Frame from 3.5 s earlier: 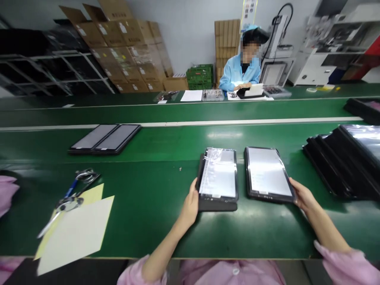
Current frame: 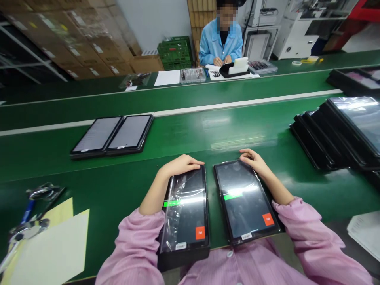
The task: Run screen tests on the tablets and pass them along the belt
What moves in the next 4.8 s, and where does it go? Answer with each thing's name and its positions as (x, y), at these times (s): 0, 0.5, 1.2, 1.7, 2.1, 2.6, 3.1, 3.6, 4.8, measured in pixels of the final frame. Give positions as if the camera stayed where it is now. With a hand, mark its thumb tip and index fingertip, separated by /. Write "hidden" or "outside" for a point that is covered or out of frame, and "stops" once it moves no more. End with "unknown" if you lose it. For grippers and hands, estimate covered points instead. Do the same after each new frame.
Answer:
black tablet in plastic film on a foam pad: (186, 210) (185, 210) (190, 210) (207, 204) (207, 204) (191, 209) (184, 211) stops
left hand: (199, 168)/(205, 164) (198, 170)/(203, 164) (202, 160)/(200, 168) (207, 169)/(211, 163) (203, 170)/(208, 162) (192, 167)/(196, 163) (190, 187)/(196, 169) (187, 197)/(189, 189) (203, 181)/(197, 165)
right hand: (240, 160)/(239, 152) (242, 163)/(239, 153) (246, 155)/(245, 153) (247, 151)/(247, 161) (249, 150)/(245, 155) (243, 162)/(247, 150) (245, 180)/(242, 149) (257, 187)/(252, 178) (256, 175)/(253, 170)

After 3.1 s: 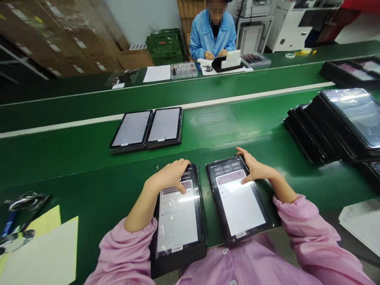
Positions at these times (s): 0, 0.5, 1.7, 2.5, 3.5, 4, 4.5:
black tablet in plastic film on a foam pad: (238, 197) (238, 198) (239, 198) (233, 200) (183, 239) stops
left hand: (184, 187)/(190, 169) (180, 199)/(183, 190) (197, 180)/(191, 164) (198, 174)/(195, 166) (138, 163)/(149, 165) (136, 194)/(151, 183) (148, 234)/(147, 210)
right hand: (239, 178)/(237, 147) (252, 185)/(247, 175) (251, 172)/(247, 167) (249, 173)/(247, 167) unknown

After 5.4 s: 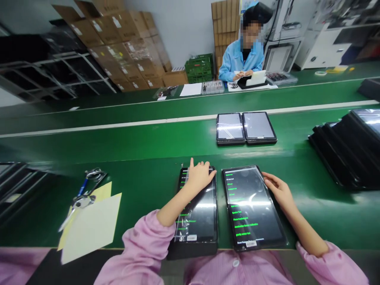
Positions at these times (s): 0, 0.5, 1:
left hand: (214, 169)/(209, 166) (214, 172)/(208, 167) (235, 214)/(224, 200)

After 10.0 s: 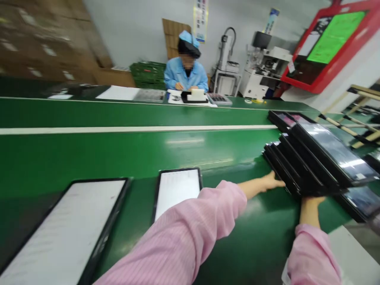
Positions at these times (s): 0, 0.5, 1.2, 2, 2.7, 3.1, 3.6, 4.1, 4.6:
stack of black tablets and foam pads: (315, 160) (300, 156) stops
black tablet in plastic film on a foam pad: (65, 234) (89, 231) (98, 229) (96, 232) (100, 230) (98, 230) (72, 250) (61, 264) (61, 264)
black tablet in plastic film on a foam pad: (178, 194) (178, 194) (191, 209) (179, 213) (179, 213) (179, 213) (171, 223) (168, 232) (169, 233)

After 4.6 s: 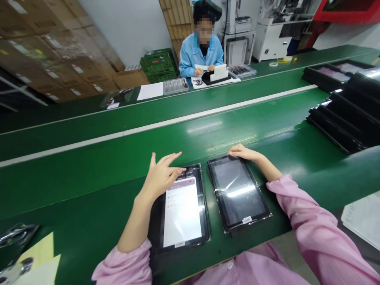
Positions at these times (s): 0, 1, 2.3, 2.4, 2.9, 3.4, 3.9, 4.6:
black tablet in plastic film on a foam pad: (183, 208) (178, 209) (180, 197) (181, 197) (183, 210) stops
left hand: (183, 169)/(188, 171) (186, 163)/(187, 156) unknown
right hand: (227, 154)/(228, 158) (229, 147)/(230, 154) (230, 160)/(232, 148) (230, 162)/(231, 146) (237, 179)/(224, 151) (254, 154)/(255, 148) (244, 178)/(247, 151) (249, 169)/(250, 166)

